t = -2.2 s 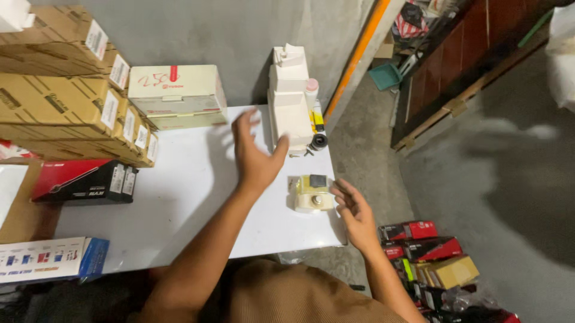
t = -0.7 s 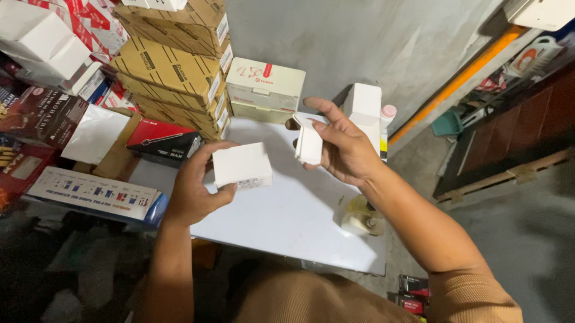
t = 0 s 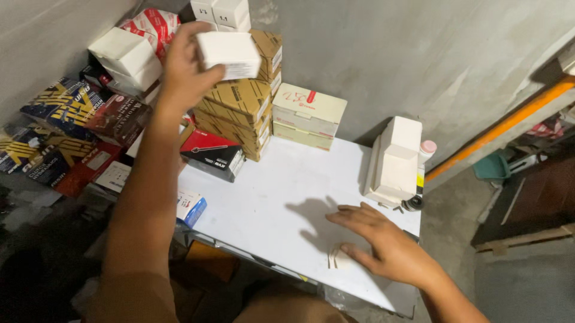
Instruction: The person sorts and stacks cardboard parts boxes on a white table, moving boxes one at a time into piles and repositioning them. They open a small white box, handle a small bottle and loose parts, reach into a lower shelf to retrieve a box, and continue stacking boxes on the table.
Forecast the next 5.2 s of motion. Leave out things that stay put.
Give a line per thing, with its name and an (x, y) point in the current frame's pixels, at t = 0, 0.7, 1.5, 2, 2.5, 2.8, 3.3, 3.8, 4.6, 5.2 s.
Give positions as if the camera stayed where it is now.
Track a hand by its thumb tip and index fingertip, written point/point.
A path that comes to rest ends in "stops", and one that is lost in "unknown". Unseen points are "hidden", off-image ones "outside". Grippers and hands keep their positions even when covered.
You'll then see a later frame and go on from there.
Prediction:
small white box with barcode label: (228, 55) (274, 45) (259, 36) stops
small white box with barcode label: (403, 136) (403, 136) (403, 136) (403, 136) (403, 136) (405, 138) (387, 129) (323, 103) (263, 6) (262, 25)
left hand: (223, 68)/(209, 28) (261, 57)/(264, 34) (269, 45)/outside outside (271, 47)/(245, 29) (416, 161)/(389, 119) (389, 141)/(382, 111) (311, 118)/(299, 78) (248, 150)/(246, 144) (262, 167)/(260, 161)
right hand: (344, 251)/(331, 218) (471, 276)/(472, 263) (463, 261)/(463, 250) (469, 258)/(469, 248) (460, 242)/(459, 232) (432, 187)/(445, 162) (420, 165)/(428, 135) (339, 122)/(344, 86) (269, 26)/outside (302, 55)/(309, 23)

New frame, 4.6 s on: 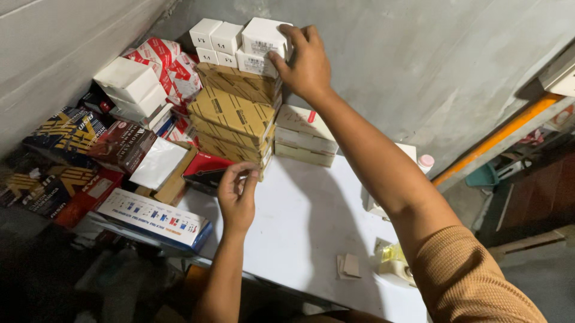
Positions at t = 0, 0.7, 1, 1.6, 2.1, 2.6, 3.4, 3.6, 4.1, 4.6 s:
small white box with barcode label: (266, 38) (266, 55) (266, 55) (266, 55) hidden hidden hidden hidden hidden hidden
long plain white box: (404, 157) (404, 157) (404, 157) (404, 179) (348, 194) (323, 182) (319, 173) (313, 175) stops
long white box with end flap: (376, 209) (376, 209) (376, 209) (376, 209) (376, 209) (376, 209) (376, 209) (371, 193) (335, 183) (349, 191)
left hand: (256, 173)/(253, 166) (269, 189)/(267, 182) (337, 207)/(328, 186) (381, 204)/(364, 171) (299, 193)/(302, 167) (304, 197)/(289, 186) (328, 195)/(298, 178) (326, 194)/(298, 177) (331, 206)/(304, 177) (333, 204)/(324, 187)
right hand: (272, 56)/(283, 28) (305, 81)/(311, 52) (408, 175)/(412, 152) (393, 204)/(388, 176) (366, 200)/(362, 162) (333, 197)/(339, 168) (386, 218)/(355, 172) (380, 207)/(352, 178) (342, 203)/(331, 157) (349, 208)/(350, 163)

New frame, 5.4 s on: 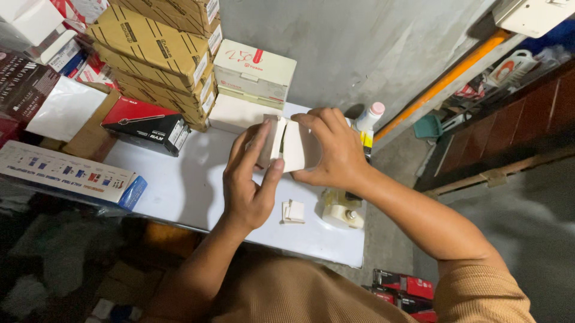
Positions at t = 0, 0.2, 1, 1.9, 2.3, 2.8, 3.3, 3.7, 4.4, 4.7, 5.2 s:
long white box with end flap: (286, 144) (288, 141) (278, 142) (264, 157) (279, 162) (269, 166) (267, 166) (261, 149) (244, 109) (246, 114) (246, 114)
left hand: (277, 159)/(266, 123) (272, 156)/(268, 123) (250, 146)/(255, 123) (259, 164)/(250, 131) (270, 158)/(263, 137) (260, 170)/(264, 145) (268, 175)/(258, 140) (250, 144)/(237, 125) (257, 142)/(235, 122) (258, 145)/(230, 124) (269, 169)/(251, 140)
right hand: (298, 166)/(298, 118) (295, 166)/(298, 116) (281, 168)/(287, 121) (283, 154)/(282, 129) (285, 159)/(283, 150) (284, 170)/(283, 162) (280, 176)/(277, 167) (312, 167)/(305, 135) (288, 146)/(284, 136) (312, 140)/(305, 123) (380, 235)/(404, 190)

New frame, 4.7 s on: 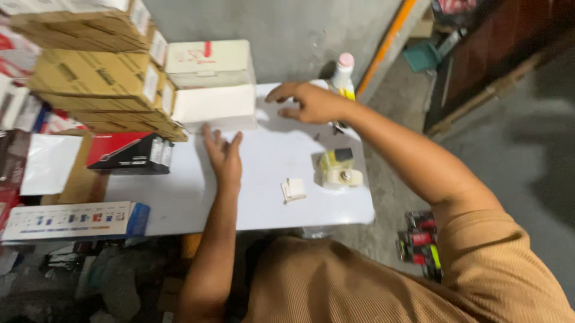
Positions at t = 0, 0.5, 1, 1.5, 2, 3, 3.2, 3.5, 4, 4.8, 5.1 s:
left hand: (239, 137)/(205, 125) (256, 157)/(228, 134) (345, 192)/(336, 144) (168, 212)/(123, 208) (79, 225)/(83, 217) (40, 229)/(16, 232) (72, 228)/(35, 240) (233, 201)/(205, 181) (318, 210)/(304, 168) (360, 188)/(323, 150) (360, 190)/(320, 161)
right hand: (284, 114)/(271, 100) (376, 186)/(389, 134) (357, 197)/(371, 157) (358, 194)/(379, 157) (358, 198)/(380, 160) (355, 196)/(374, 158) (357, 197)/(372, 158) (355, 193)/(367, 157) (359, 195)/(370, 160) (378, 93)/(386, 62) (350, 85)/(359, 56)

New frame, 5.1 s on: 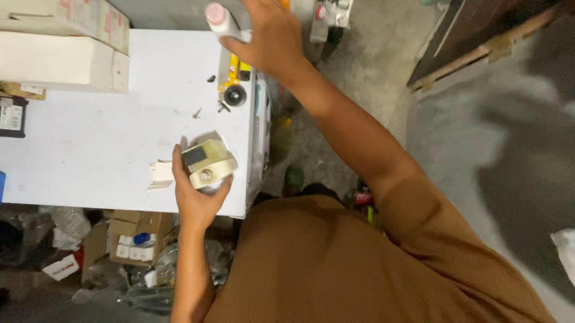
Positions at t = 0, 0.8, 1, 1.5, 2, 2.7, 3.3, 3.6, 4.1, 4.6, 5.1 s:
white bottle with pink cap: (222, 22) (221, 13) (305, 59) (261, 102) (267, 115) (243, 150) hidden hidden hidden hidden hidden
small brown printed parts box: hidden hidden hidden (242, 101) (242, 101) (242, 101) (242, 101) (242, 101) (228, 113) (244, 110) (259, 121)
left hand: (231, 177)/(175, 144) (228, 182)/(175, 155) (224, 181)/(172, 155) (211, 190)/(158, 169) (216, 187)/(165, 164) (194, 202)/(143, 184) (182, 211)/(141, 189) (173, 218)/(137, 194) (180, 214)/(143, 191) (205, 198)/(159, 175) (221, 186)/(168, 163)
right hand: (225, 39)/outside (215, 31)/outside (298, 78)/(322, 48) (254, 103)/(264, 90) (259, 117)/(268, 103) (249, 163)/(241, 148) (229, 148)/(238, 113) (207, 131)/(215, 86) (209, 137)/(215, 94) (218, 129)/(253, 100) (257, 132)/(276, 107)

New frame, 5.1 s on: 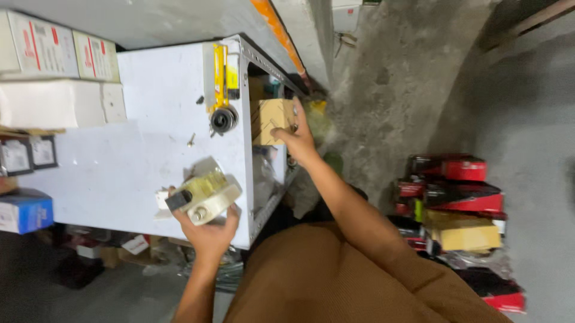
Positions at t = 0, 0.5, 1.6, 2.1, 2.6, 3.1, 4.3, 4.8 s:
long white box with end flap: (61, 103) (61, 103) (61, 103) (61, 103) (61, 103) (118, 104) (57, 97) (57, 97)
small brown printed parts box: (275, 122) (286, 126) (237, 56) (81, 184) (109, 157) (124, 105) (114, 55) (125, 60)
left hand: (232, 206)/(173, 189) (228, 207)/(180, 193) (116, 219)/(77, 203) (74, 211)/(85, 183) (65, 188)/(86, 163) (122, 123)/(137, 100) (94, 125)/(73, 114) (320, 281)/(303, 275)
right hand: (275, 133)/(296, 100) (301, 138)/(320, 105) (274, 96)/(268, 17) (80, 201)/(33, 142) (114, 150)/(83, 82) (152, 150)/(75, 75) (131, 70)/(112, 38) (305, 109)/(301, 104)

